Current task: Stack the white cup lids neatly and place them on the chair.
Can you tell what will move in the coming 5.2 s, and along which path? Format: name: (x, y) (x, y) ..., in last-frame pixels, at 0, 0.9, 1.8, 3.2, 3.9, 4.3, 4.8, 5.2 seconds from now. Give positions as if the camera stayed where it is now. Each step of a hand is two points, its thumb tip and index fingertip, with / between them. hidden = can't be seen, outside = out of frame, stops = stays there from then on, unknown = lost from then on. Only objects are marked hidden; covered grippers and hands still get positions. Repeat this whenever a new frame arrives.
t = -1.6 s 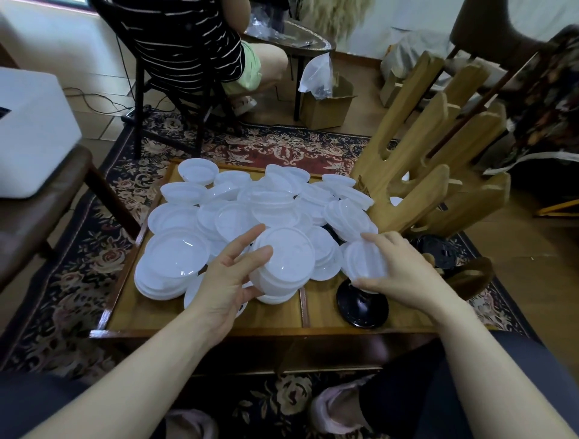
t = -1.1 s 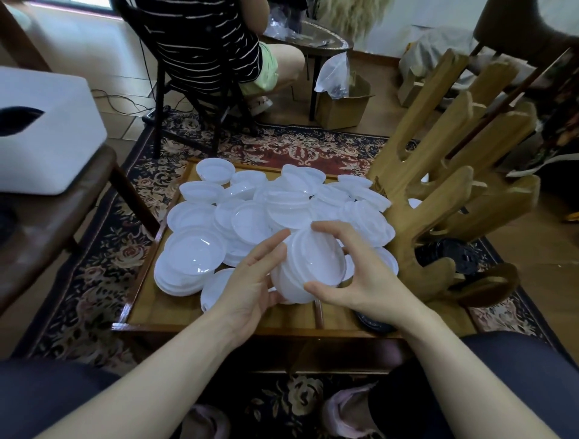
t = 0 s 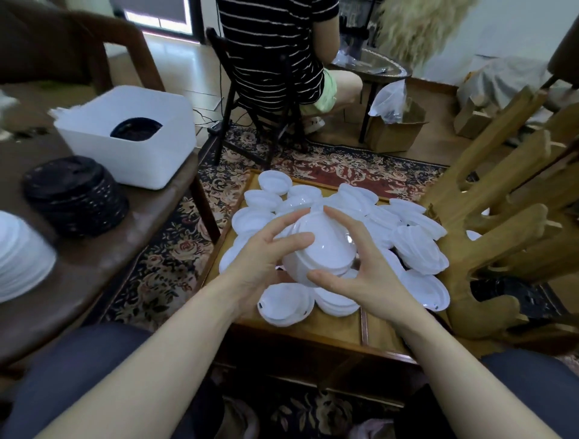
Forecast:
stack of white cup lids: (318, 249) (224, 193) (268, 278) (297, 291) (300, 284) (247, 235) (200, 209) (209, 210)
white cup lid: (248, 246) (266, 243) (309, 258) (324, 270) (313, 271) hidden hidden hidden
white cup lid: (233, 261) (233, 261) (233, 261) (233, 261) (233, 261) (233, 261) (239, 263) (267, 233)
left hand: (320, 241)/(315, 210) (209, 179)/(203, 165) (267, 263)/(260, 238) (285, 252)/(293, 239) (292, 261)/(290, 240) (242, 216)/(236, 194) (188, 189)/(180, 175) (193, 188)/(187, 180)
right hand: (309, 272)/(323, 209) (254, 266)/(261, 209) (299, 300)/(317, 226) (314, 306)/(293, 250) (299, 313)/(308, 234) (269, 271)/(286, 209) (241, 290)/(232, 231) (258, 250)/(266, 202)

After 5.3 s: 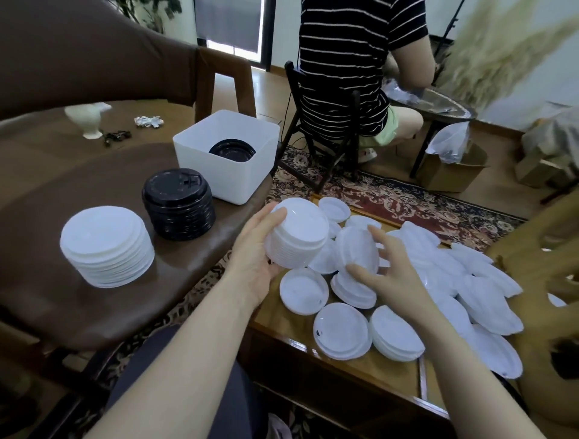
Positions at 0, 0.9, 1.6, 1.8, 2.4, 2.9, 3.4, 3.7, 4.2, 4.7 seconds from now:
stack of white cup lids: (297, 234) (318, 244) (317, 231) (289, 214) (288, 226) (291, 231) (291, 231) (289, 231) (292, 233) (317, 254)
white cup lid: (357, 253) (342, 233) hidden hidden hidden hidden hidden hidden hidden hidden
white cup lid: (303, 291) (303, 291) (303, 291) (303, 291) (311, 276) (308, 283) (305, 285) (306, 290) (364, 249) (349, 228)
left hand: (285, 212)/(280, 203) (302, 224)/(310, 212) (315, 215)/(305, 197) (277, 197)/(269, 186) (279, 204)/(270, 196) (285, 209)/(273, 200) (283, 209)/(273, 202) (282, 209)/(270, 201) (286, 211)/(275, 202) (315, 227)/(314, 217)
right hand: (348, 262)/(366, 223) (332, 254)/(339, 204) (325, 253)/(341, 200) (312, 289)/(320, 248) (319, 279)/(319, 282) (307, 296)/(312, 298) (300, 305)/(317, 305) (305, 306)/(312, 306) (390, 250)/(378, 248) (368, 244)/(361, 231)

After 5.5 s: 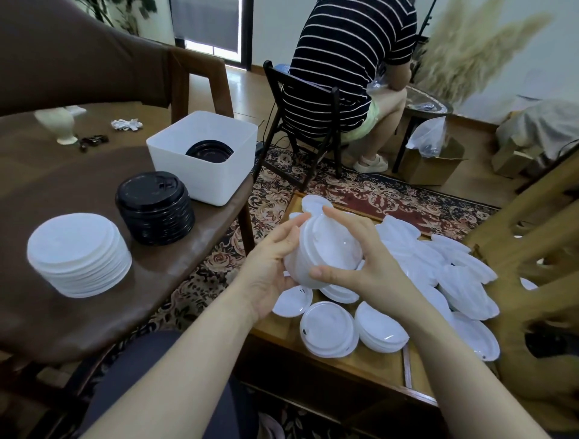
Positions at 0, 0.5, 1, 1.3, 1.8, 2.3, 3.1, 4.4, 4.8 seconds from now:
stack of white cup lids: (315, 252) (317, 253) (274, 223) (276, 225) (271, 227) (296, 247) (306, 256) (315, 257) (316, 256)
white cup lid: (292, 300) (292, 300) (292, 300) (284, 294) (320, 254) (341, 219) (330, 239) (326, 243) hidden
left hand: (300, 227)/(312, 216) (298, 223)/(311, 216) (260, 201)/(256, 194) (262, 201)/(257, 195) (259, 201)/(254, 198) (292, 220)/(287, 212) (302, 224)/(305, 220) (306, 223)/(317, 227) (301, 226)/(318, 227)
right hand: (313, 272)/(323, 207) (308, 269)/(315, 208) (298, 275)/(316, 234) (288, 314)/(286, 294) (334, 256)/(331, 259) (366, 236)/(354, 221) (325, 247)/(335, 201) (311, 272)/(313, 212) (311, 270)/(316, 212)

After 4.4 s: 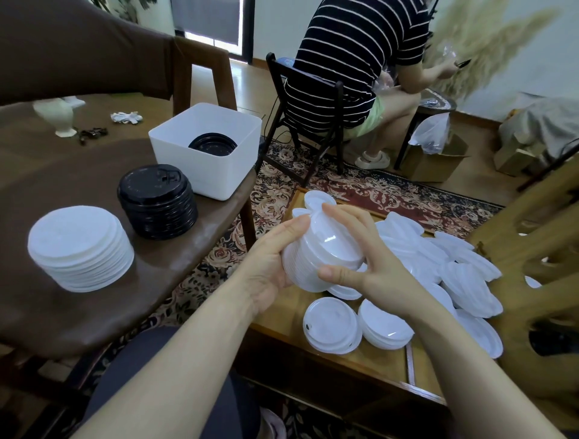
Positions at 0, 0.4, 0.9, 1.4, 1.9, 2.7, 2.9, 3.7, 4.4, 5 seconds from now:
stack of white cup lids: (321, 253) (322, 252) (322, 248) (323, 248) (320, 248) (306, 242) (308, 239) (310, 242) (318, 248) (312, 254)
white cup lid: (331, 324) (331, 324) (331, 324) (331, 324) (331, 324) (331, 324) (332, 325) (397, 245) (343, 235) hidden
left hand: (312, 218)/(322, 222) (307, 221)/(324, 222) (301, 222)/(318, 216) (300, 222)/(317, 217) (309, 216)/(317, 217) (304, 226)/(300, 205) (305, 225)/(296, 199) (307, 225)/(300, 203) (320, 218)/(316, 208) (309, 232)/(306, 217)
right hand: (318, 269)/(319, 207) (318, 266)/(322, 207) (323, 248)/(332, 205) (322, 254)/(330, 205) (312, 258)/(324, 209) (317, 309)/(343, 243) (313, 343)/(326, 278) (372, 258)/(396, 215) (325, 259)/(337, 204) (301, 276)/(333, 214)

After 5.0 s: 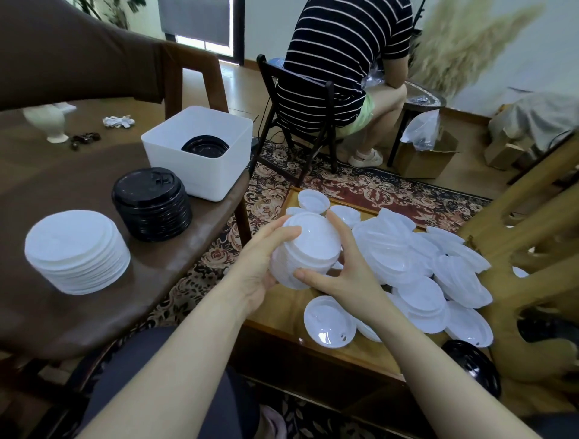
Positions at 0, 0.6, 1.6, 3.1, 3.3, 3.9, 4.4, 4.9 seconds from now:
stack of white cup lids: (305, 251) (294, 249) (304, 256) (316, 250) (320, 247) (327, 251) (301, 270) (279, 288)
white cup lid: (329, 321) (327, 321) (375, 249) (352, 236) (347, 237) hidden hidden hidden
left hand: (301, 230)/(299, 215) (286, 226)/(283, 219) (302, 233)/(299, 222) (316, 223)/(315, 212) (311, 221)/(317, 213) (308, 229)/(318, 218) (297, 239)/(305, 246) (267, 273)/(269, 264)
right hand: (295, 272)/(324, 212) (321, 380)/(323, 344) (398, 273)/(394, 253) (328, 253)/(353, 203) (322, 253)/(347, 208) (323, 259)/(341, 211) (323, 264)/(312, 259) (288, 284)/(287, 276)

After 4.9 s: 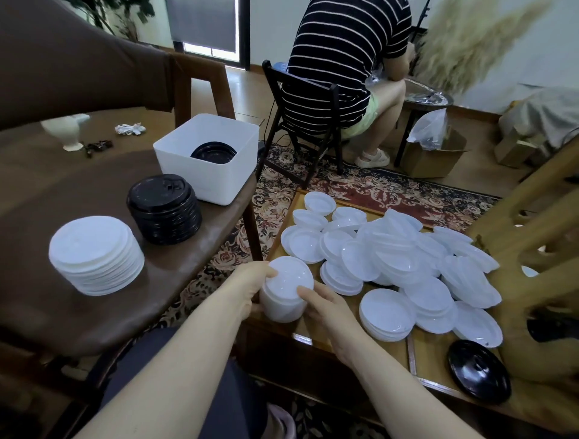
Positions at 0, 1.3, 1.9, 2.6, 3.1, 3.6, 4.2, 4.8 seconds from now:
white cup lid: (427, 296) (425, 279) (406, 279) (384, 273) (366, 270) (371, 269) (374, 285) (374, 289)
white cup lid: (387, 311) (387, 311) (387, 311) (387, 311) (387, 312) (427, 270) (396, 275) (402, 287)
left hand: (274, 274)/(276, 265) (370, 306)/(375, 290) (391, 278)/(377, 259) (376, 273)/(360, 262) (355, 261)/(353, 269) (357, 260)/(355, 268) (387, 267)/(362, 254) (375, 269)/(369, 262)
right hand: (294, 285)/(294, 277) (401, 270)/(399, 270) (426, 279)/(410, 276) (402, 308)/(405, 295) (396, 325)/(397, 327) (453, 272)/(433, 268) (392, 301)/(387, 302) (393, 310)/(403, 255)

